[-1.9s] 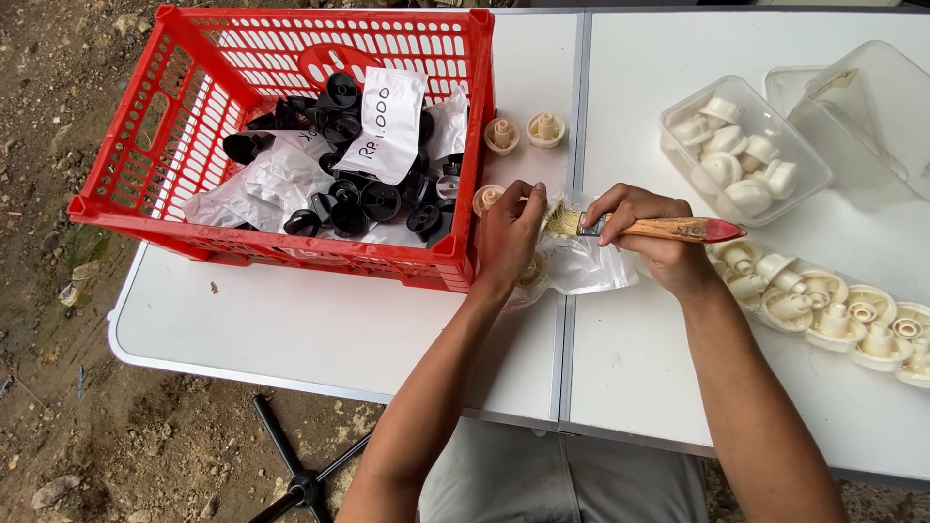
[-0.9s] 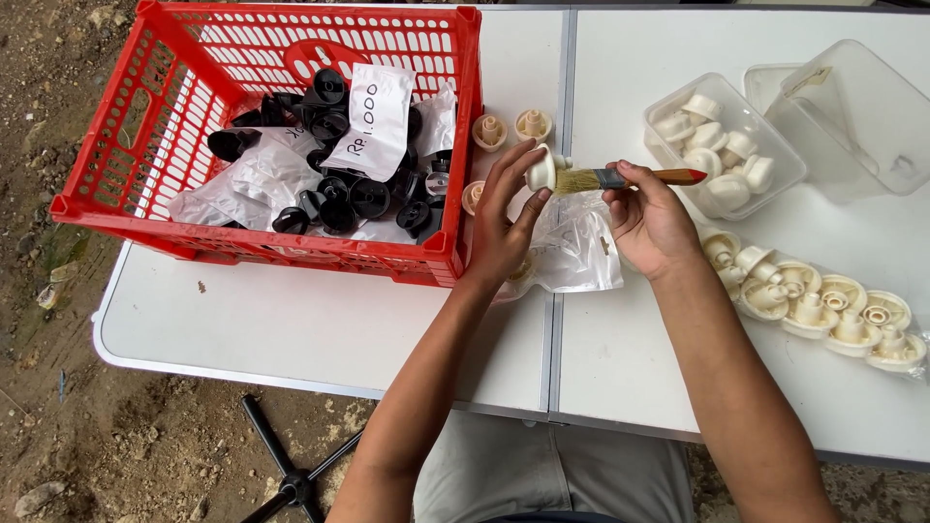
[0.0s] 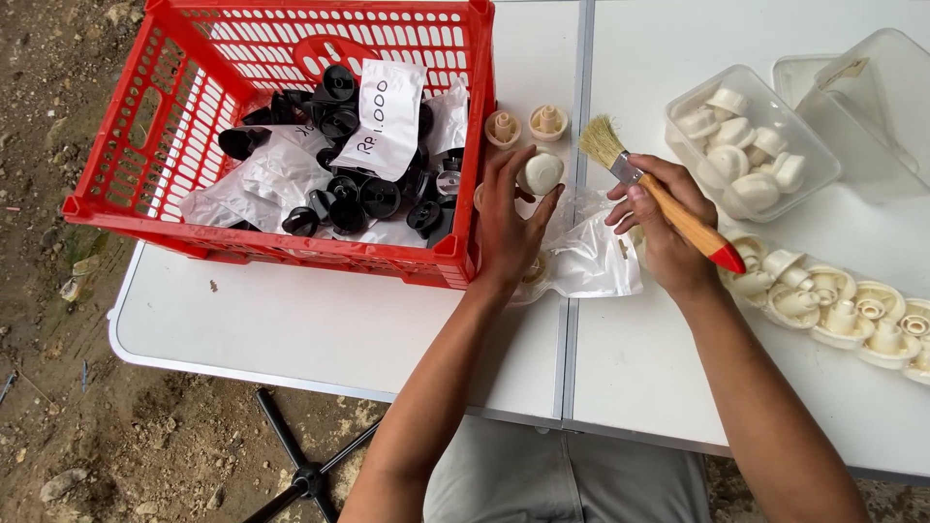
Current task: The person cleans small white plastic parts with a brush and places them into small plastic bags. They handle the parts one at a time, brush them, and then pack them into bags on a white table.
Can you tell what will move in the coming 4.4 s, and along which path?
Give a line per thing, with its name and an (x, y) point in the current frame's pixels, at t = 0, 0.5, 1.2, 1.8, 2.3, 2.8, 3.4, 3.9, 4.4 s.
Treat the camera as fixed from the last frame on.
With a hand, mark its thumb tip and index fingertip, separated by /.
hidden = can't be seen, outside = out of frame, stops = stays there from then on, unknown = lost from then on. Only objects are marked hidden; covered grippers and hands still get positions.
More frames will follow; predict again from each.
wooden paintbrush with red tip: (657, 195) (646, 232) (628, 232) (659, 244) (642, 247) (630, 250) (644, 231) (656, 250) (648, 254)
white plastic knob: (542, 173) (545, 173) (558, 180) (555, 181) (540, 204) (541, 182) (555, 182) (548, 178) (553, 171)
left hand: (560, 186)/(528, 148) (553, 188)/(540, 151) (557, 204)/(559, 163) (561, 203)/(558, 162) (508, 173)/(534, 169) (515, 172)/(543, 161) (534, 174)/(547, 152) (533, 174)/(539, 144) (547, 181)/(537, 140)
right hand: (638, 185)/(631, 159) (624, 211)/(609, 206) (619, 220)/(604, 203) (657, 224)/(632, 206) (634, 228)/(609, 214) (620, 228)/(597, 223) (641, 214)/(621, 197) (646, 220)/(616, 215) (639, 225)/(619, 218)

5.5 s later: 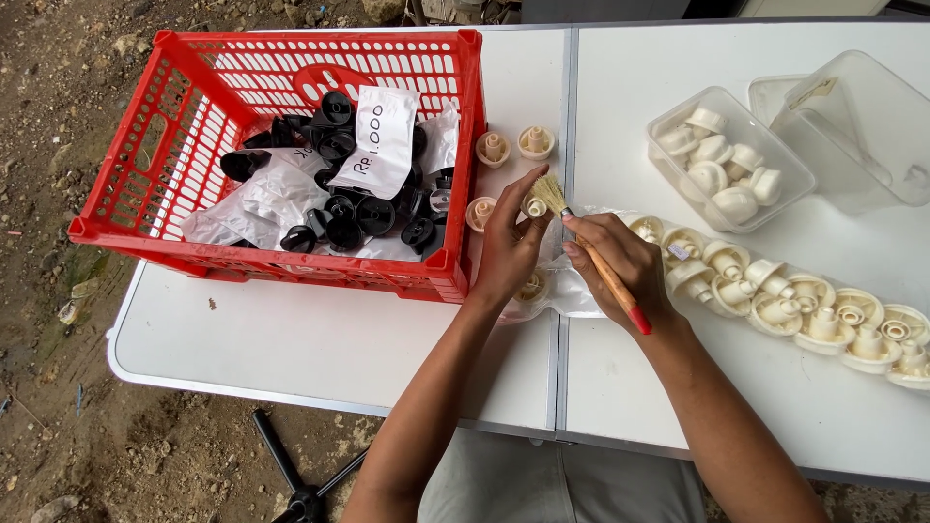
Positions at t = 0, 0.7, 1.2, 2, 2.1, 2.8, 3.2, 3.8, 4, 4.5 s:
wooden paintbrush with red tip: (590, 251) (635, 233) (656, 208) (609, 257) (621, 258) (640, 214) (685, 214) (695, 225) (686, 228) (660, 245)
white plastic knob: (538, 205) (552, 193) (553, 190) (533, 214) (535, 213) (590, 221) (641, 219) (645, 233) (633, 239) (609, 255)
small plastic zip bag with knobs: (564, 289) (564, 289) (564, 289) (564, 289) (564, 289) (564, 289) (597, 288) (581, 262) stops
left hand: (551, 212)/(542, 164) (532, 209)/(543, 167) (541, 206)/(544, 167) (502, 189)/(532, 208) (504, 192)/(539, 210) (584, 234)/(576, 197) (625, 344)/(612, 223) (615, 298)/(589, 210) (617, 294)/(591, 211) (614, 300)/(599, 217)
right hand: (567, 241)/(564, 226) (611, 205)/(597, 208) (641, 193)/(634, 180) (584, 239)/(584, 231) (589, 240)/(587, 236) (582, 255)/(617, 212) (632, 249)/(663, 207) (638, 265)/(669, 221) (631, 272)/(649, 226) (624, 279)/(620, 231)

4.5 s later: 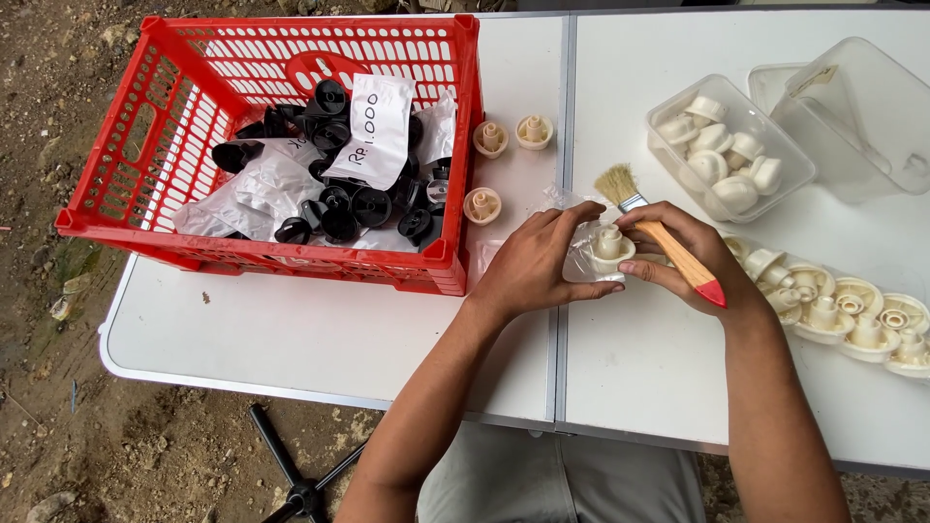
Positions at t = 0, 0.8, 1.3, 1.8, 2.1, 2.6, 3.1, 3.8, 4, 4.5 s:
wooden paintbrush with red tip: (660, 235) (642, 233) (649, 228) (674, 214) (684, 215) (694, 213) (678, 212) (654, 219) (650, 222) (673, 219)
white plastic knob: (609, 245) (591, 263) (580, 274) (579, 256) (579, 246) (587, 253) (582, 244) (575, 248) stops
small plastic zip bag with knobs: (584, 254) (601, 270) (597, 280) (604, 254) (606, 240) (603, 245) (587, 235) (575, 234) (577, 235) (582, 240)
left hand: (614, 291)/(599, 207) (625, 309)/(626, 229) (562, 236)/(583, 212) (594, 270)/(571, 236) (596, 259)/(562, 226) (593, 241)/(570, 235) (594, 242)/(573, 206) (582, 226)/(572, 203) (582, 219)/(575, 204) (591, 220)/(580, 216)
right hand: (624, 269)/(620, 221) (594, 275)/(616, 223) (612, 261)/(629, 225) (623, 234)/(653, 207) (633, 220)/(663, 204) (649, 206)/(672, 204) (613, 225)/(665, 191) (596, 234)/(636, 201) (594, 242)/(632, 209) (617, 216)/(660, 199)

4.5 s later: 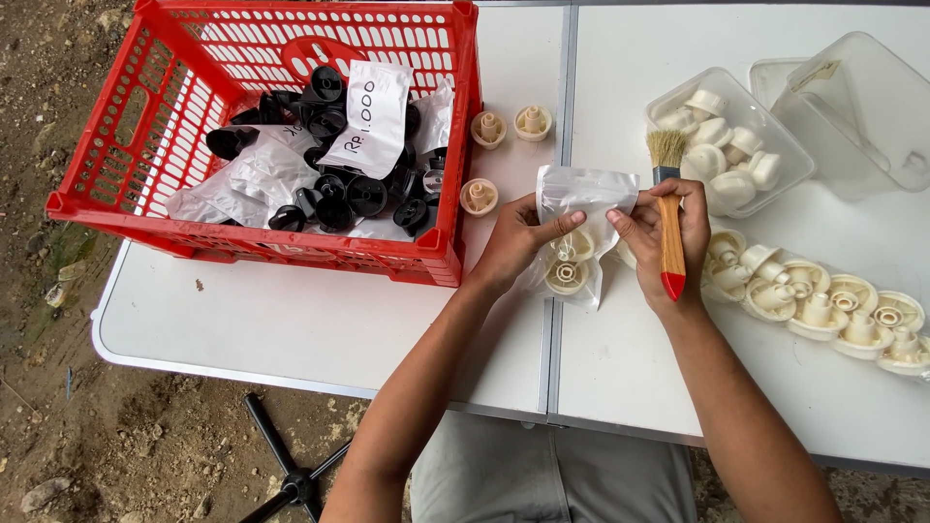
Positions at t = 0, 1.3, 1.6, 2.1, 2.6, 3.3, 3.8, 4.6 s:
wooden paintbrush with red tip: (670, 214) (649, 218) (657, 217) (648, 228) (660, 229) (661, 228) (647, 236) (655, 229)
white plastic knob: (573, 245) (579, 252) (581, 252) (574, 257) (574, 260) (581, 262) (576, 273) (570, 263)
small plastic zip bag with knobs: (578, 232) (581, 243) (586, 245) (572, 256) (579, 251) (585, 252) (581, 263) (575, 255)
left hand: (587, 213)/(577, 209) (584, 222)/(578, 208) (589, 220)/(585, 208) (570, 202)/(572, 189) (557, 193)/(566, 188) (568, 204)/(568, 203) (587, 217)/(583, 213) (552, 201)/(562, 218)
right hand: (614, 210)/(657, 193) (591, 223)/(641, 194) (601, 218)/(652, 194) (600, 218)/(612, 214) (620, 210)/(623, 201) (620, 212)/(626, 219) (592, 226)/(603, 223) (618, 217)/(619, 216)

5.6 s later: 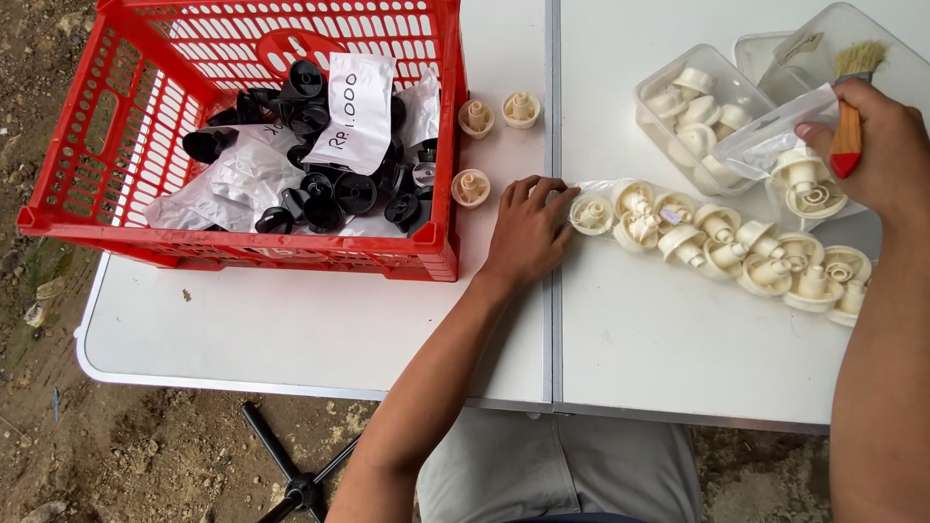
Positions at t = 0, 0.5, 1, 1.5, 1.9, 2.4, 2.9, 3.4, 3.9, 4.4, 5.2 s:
wooden paintbrush with red tip: (852, 108) (872, 108) (862, 117) (835, 127) (877, 151) (681, 74) (670, 211) (650, 221) (715, 176) (721, 53) (704, 43)
white plastic knob: (801, 170) (803, 171) (803, 180) (793, 186) (791, 155) (601, 145) stops
small plastic zip bag with knobs: (792, 157) (797, 157) (799, 163) (777, 168) (783, 150) (600, 138) stops
long clear bag of white knobs: (741, 247) (737, 247) (737, 250) (725, 247) (742, 260) (745, 259) (768, 265) (774, 278) (798, 271) (828, 207) (825, 200)
left hand: (567, 222)/(577, 188) (583, 220)/(581, 201) (585, 231)/(579, 211) (584, 216)/(572, 220) (590, 228)/(589, 226) (598, 233)/(590, 233) (600, 229)/(603, 218) (606, 231)/(612, 224) (582, 215)/(581, 186) (584, 214)/(579, 194) (594, 217)/(587, 207)
right hand: (800, 128)/(827, 116) (815, 126)/(846, 114) (804, 139)/(862, 87) (790, 139)/(833, 103) (850, 106)/(886, 80) (633, 109)/(655, 80) (623, 272)/(644, 193) (608, 261)/(635, 235) (680, 180)/(687, 187) (731, 68)/(727, 41) (673, 49)/(708, 24)

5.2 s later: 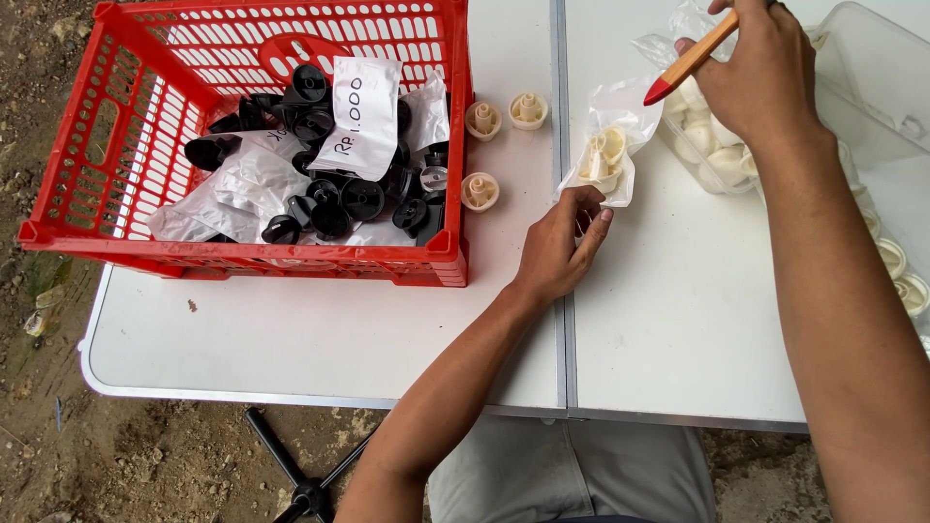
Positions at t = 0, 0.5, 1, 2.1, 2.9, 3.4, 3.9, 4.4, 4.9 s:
wooden paintbrush with red tip: (715, 38) (584, 121) (574, 188) (655, 194) (620, 219) (624, 228) (621, 230) (621, 229) (613, 225)
long clear bag of white knobs: (846, 196) (796, 189) stops
small plastic bag marked Rp 1.000: (360, 118) (360, 118) (360, 118) (665, 214) (599, 146) (597, 166) (603, 169) (604, 173) (611, 185)
left hand: (606, 217)/(598, 206) (560, 208)/(557, 210) (504, 149)/(494, 145) (595, 239)/(607, 237) (562, 213)/(559, 215) (576, 226)/(561, 213) (572, 225)/(562, 213) (569, 230)/(560, 213) (567, 239)/(555, 223)
right hand: (683, 44)/(719, 19) (547, 123)/(561, 113) (564, 172)/(550, 153) (638, 168)/(626, 170) (568, 224)/(586, 214) (581, 228)/(594, 220) (576, 225)/(593, 223) (572, 228)/(590, 223) (566, 240)/(589, 220)

